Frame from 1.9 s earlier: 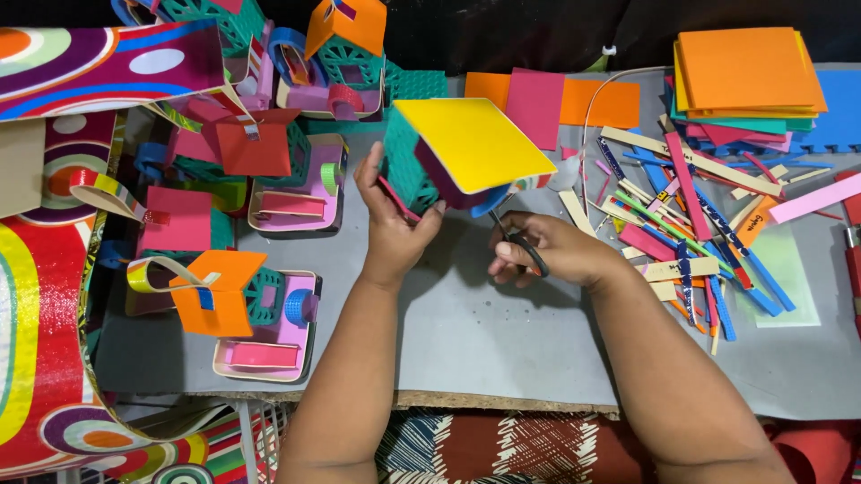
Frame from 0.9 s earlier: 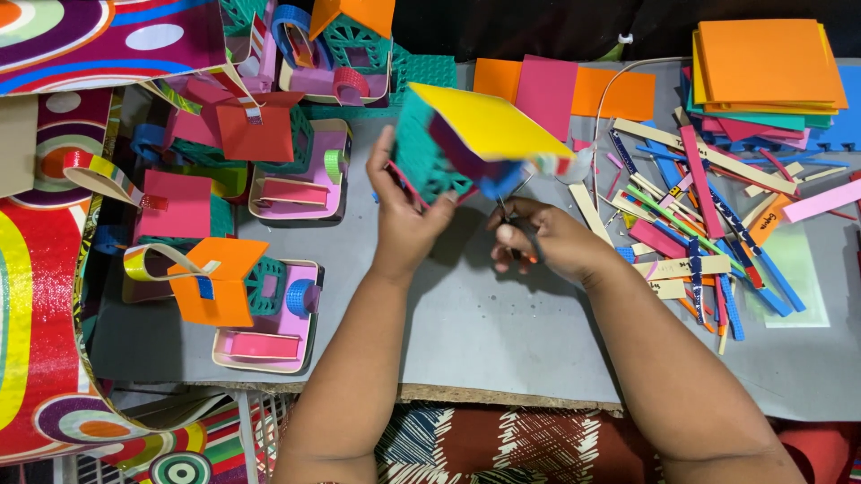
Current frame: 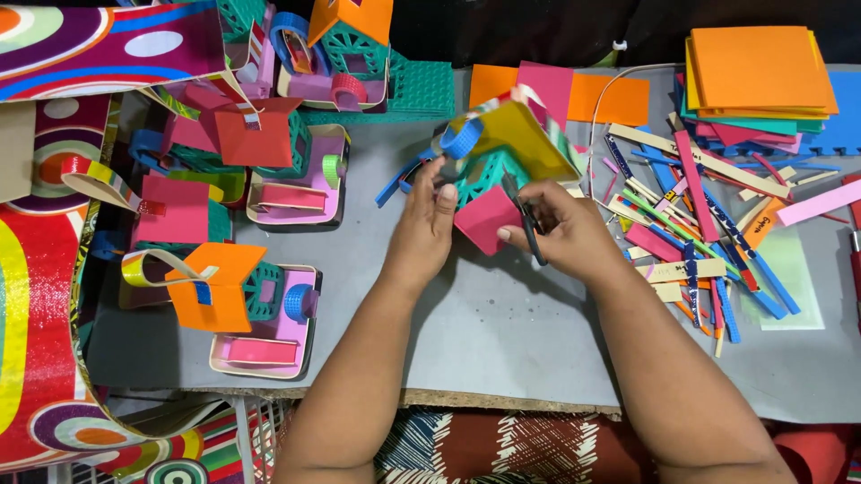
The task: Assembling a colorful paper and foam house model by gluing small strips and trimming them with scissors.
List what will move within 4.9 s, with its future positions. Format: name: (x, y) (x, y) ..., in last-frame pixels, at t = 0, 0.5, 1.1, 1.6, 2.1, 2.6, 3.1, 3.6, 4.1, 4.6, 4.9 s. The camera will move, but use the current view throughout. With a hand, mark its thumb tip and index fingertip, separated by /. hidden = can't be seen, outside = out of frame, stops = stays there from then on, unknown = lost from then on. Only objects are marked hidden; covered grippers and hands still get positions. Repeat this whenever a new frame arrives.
pink-roofed teal foam house on yellow base: (498, 168) (488, 181) (501, 190) (503, 190) (501, 189) (501, 189) (503, 187) (489, 163) (494, 154) (503, 183) (501, 219)
black and red scissors: (526, 226) (509, 229) (504, 232) (502, 229) (502, 230) (507, 231) (510, 229) (594, 196) (606, 236) stops
left hand: (449, 188)/(442, 160) (468, 197)/(465, 187) (479, 211)/(476, 204) (478, 212)/(474, 208) (478, 211)/(471, 208) (479, 212)/(471, 210) (480, 210)/(475, 207) (449, 187)/(448, 168) (435, 180)/(443, 183) (485, 264)/(512, 210) (375, 175)/(364, 158)
right hand: (506, 231)/(520, 204) (497, 250)/(508, 209) (495, 266)/(521, 217) (491, 264)/(516, 217) (489, 261)/(515, 216) (494, 262)/(512, 218) (490, 258)/(517, 213) (562, 189)/(607, 188) (552, 207)/(564, 183) (507, 234)/(565, 142) (504, 239)/(541, 171)

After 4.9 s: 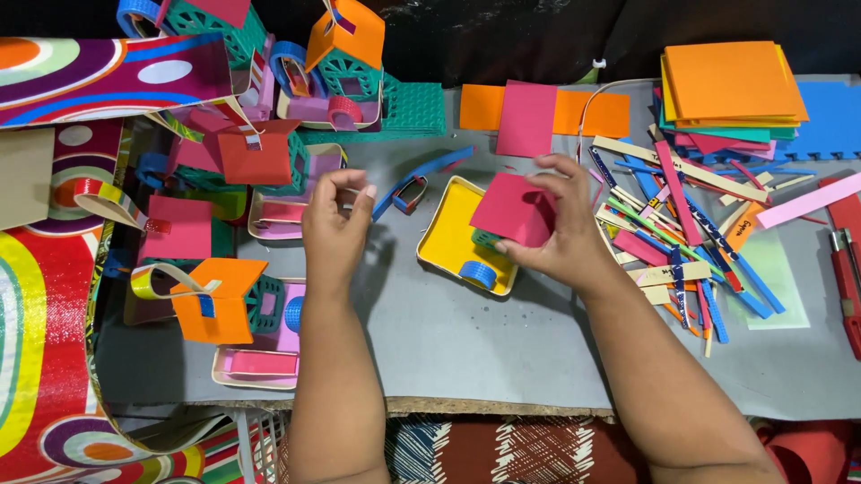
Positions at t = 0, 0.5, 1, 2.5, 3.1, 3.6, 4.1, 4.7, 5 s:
pink-roofed teal foam house on yellow base: (491, 229) (490, 225) (473, 222) (473, 206) (449, 222) (462, 198) stops
blue foam strip with small swing: (409, 184) (398, 149) (402, 130) (454, 211) (410, 176) (398, 144) (425, 188) (411, 193) (419, 201)
left hand: (371, 190)/(360, 174) (368, 195)/(363, 180) (374, 190)/(370, 181) (426, 226)/(424, 194) (400, 199)/(394, 184) (398, 193)/(391, 178) (405, 216)/(396, 190) (412, 212)/(403, 195) (422, 219)/(413, 204)
right hand: (494, 248)/(526, 182) (506, 239)/(520, 181) (487, 229)/(474, 204) (491, 235)/(496, 206) (446, 221)/(436, 157) (499, 192)/(494, 155) (468, 183)/(466, 171) (438, 202)/(416, 172) (440, 206)/(422, 182)

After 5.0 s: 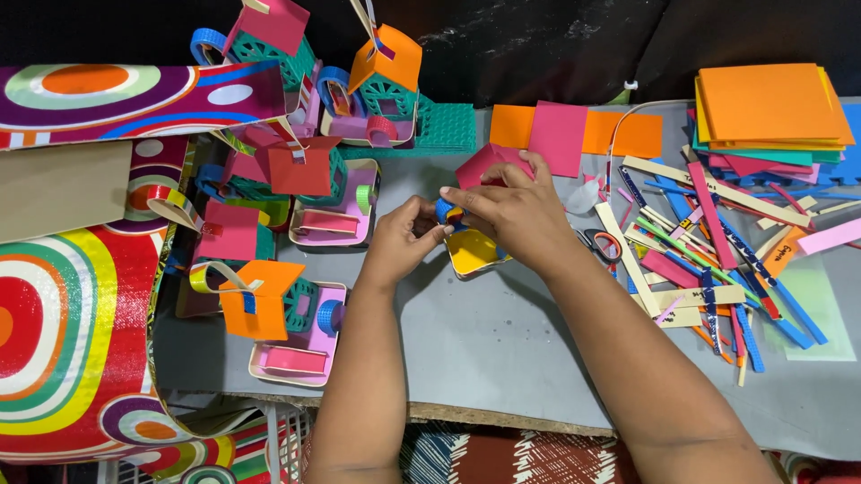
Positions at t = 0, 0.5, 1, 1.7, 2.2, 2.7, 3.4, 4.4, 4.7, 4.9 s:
pink-roofed teal foam house on yellow base: (484, 206) (484, 206) (484, 206) (492, 211) (492, 207) (492, 208) (497, 207) stops
blue foam strip with small swing: (447, 210) (452, 214) (454, 213) (458, 213) (458, 213) (457, 213) (460, 213) (457, 215) (463, 211) (465, 212)
left hand: (449, 228)/(442, 214) (448, 238)/(440, 219) (452, 231)/(446, 211) (454, 222)/(458, 207) (447, 213)/(462, 201) (443, 208)/(462, 199) (444, 207)/(462, 198) (441, 222)/(437, 211) (451, 225)/(448, 214) (452, 226)/(449, 211)
right hand: (467, 217)/(451, 193) (472, 220)/(461, 199) (471, 219)/(467, 195) (495, 197)/(497, 159) (496, 239)/(493, 229) (490, 238)/(484, 226) (494, 238)/(484, 230) (526, 214)/(524, 209) (511, 222)/(509, 219) (512, 221)/(511, 221)

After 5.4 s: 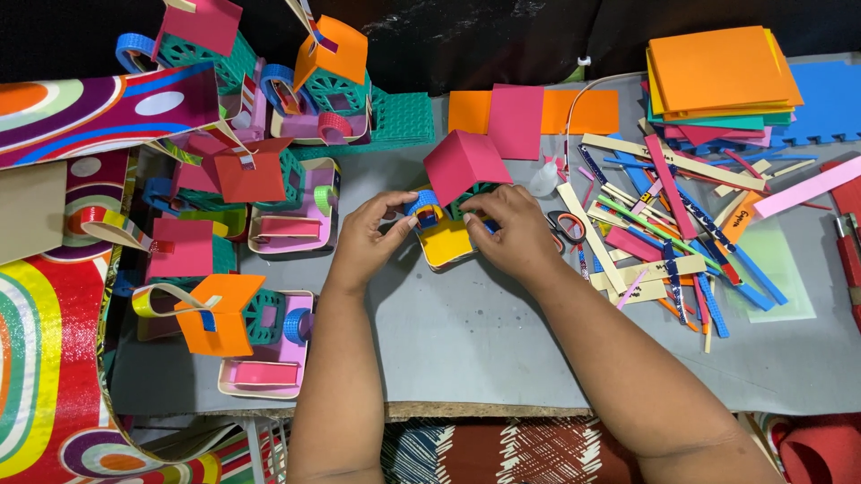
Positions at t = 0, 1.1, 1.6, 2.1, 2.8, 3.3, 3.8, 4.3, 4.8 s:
left hand: (417, 223)/(414, 199) (415, 201)/(431, 190) (416, 204)/(429, 187) (416, 208)/(417, 191) (419, 205)/(425, 188) (416, 205)/(429, 190) (417, 205)/(430, 191) (412, 203)/(424, 187) (424, 206)/(437, 189)
right hand: (469, 216)/(463, 205) (457, 230)/(450, 214) (459, 229)/(453, 214) (464, 222)/(459, 212) (458, 227)/(453, 211) (458, 228)/(449, 213) (463, 229)/(452, 215) (462, 234)/(459, 217) (465, 225)/(463, 213)

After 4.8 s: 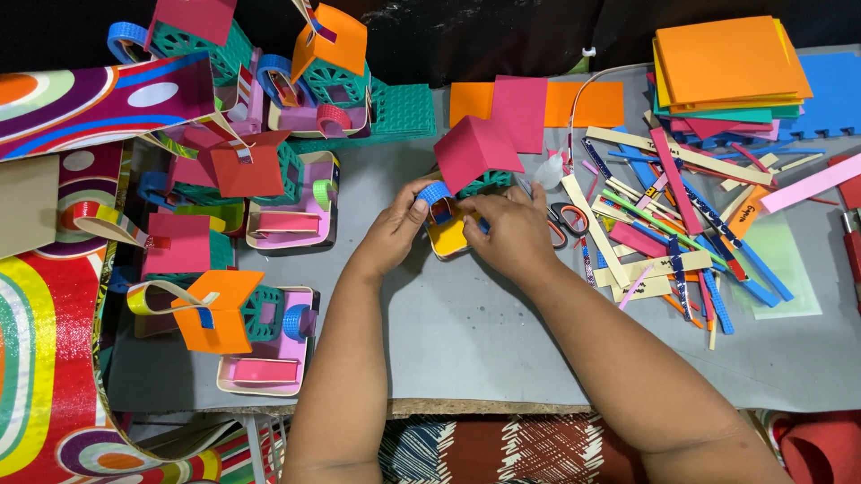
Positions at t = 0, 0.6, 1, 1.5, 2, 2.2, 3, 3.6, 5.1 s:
pink-roofed teal foam house on yellow base: (472, 186) (462, 191) stops
left hand: (425, 201)/(438, 184) (423, 213)/(432, 190) (422, 214)/(430, 194) (415, 204)/(433, 191) (419, 202)/(435, 189) (410, 204)/(427, 186) (410, 232)/(407, 203) (413, 232)/(412, 203) (413, 219)/(416, 207)

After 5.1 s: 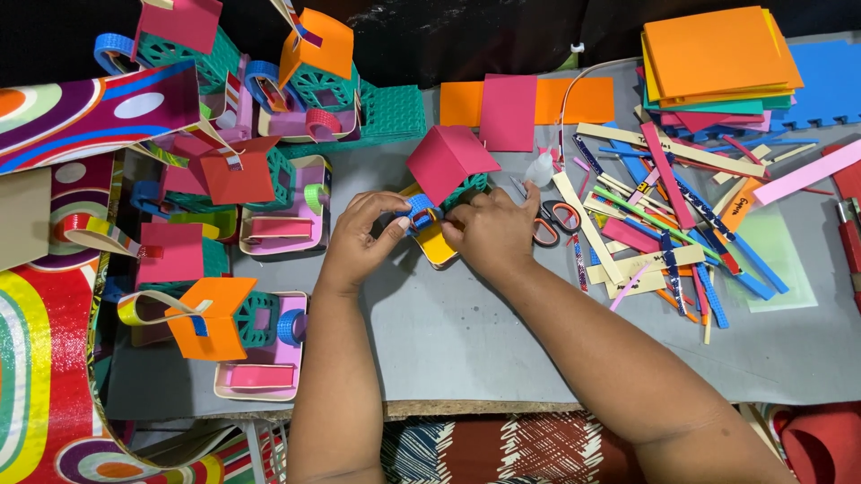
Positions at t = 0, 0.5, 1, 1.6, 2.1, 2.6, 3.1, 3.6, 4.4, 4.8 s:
pink-roofed teal foam house on yellow base: (449, 194) (450, 195) (449, 194) (448, 193) (449, 192) (438, 197) (427, 189) (440, 186) (440, 184) (458, 182)
blue foam strip with small swing: (418, 207) (419, 208) (419, 208) (416, 207) (416, 208) (391, 199) (394, 188) (405, 183) (384, 188) (406, 174)
left hand: (405, 221)/(408, 209) (407, 219)/(410, 209) (408, 218)/(410, 205) (411, 217)/(413, 196) (418, 225)/(410, 187) (380, 231)/(375, 168) (375, 227)/(364, 166) (399, 231)/(365, 165) (387, 240)/(371, 161) (347, 203)/(350, 160)
right hand: (444, 220)/(451, 215) (444, 219)/(455, 218) (448, 221)/(457, 218) (455, 219)/(461, 216) (451, 222)/(457, 216) (459, 256)/(447, 218) (460, 234)/(455, 201) (459, 231)/(447, 210) (493, 214)/(488, 138) (492, 211)/(483, 154)

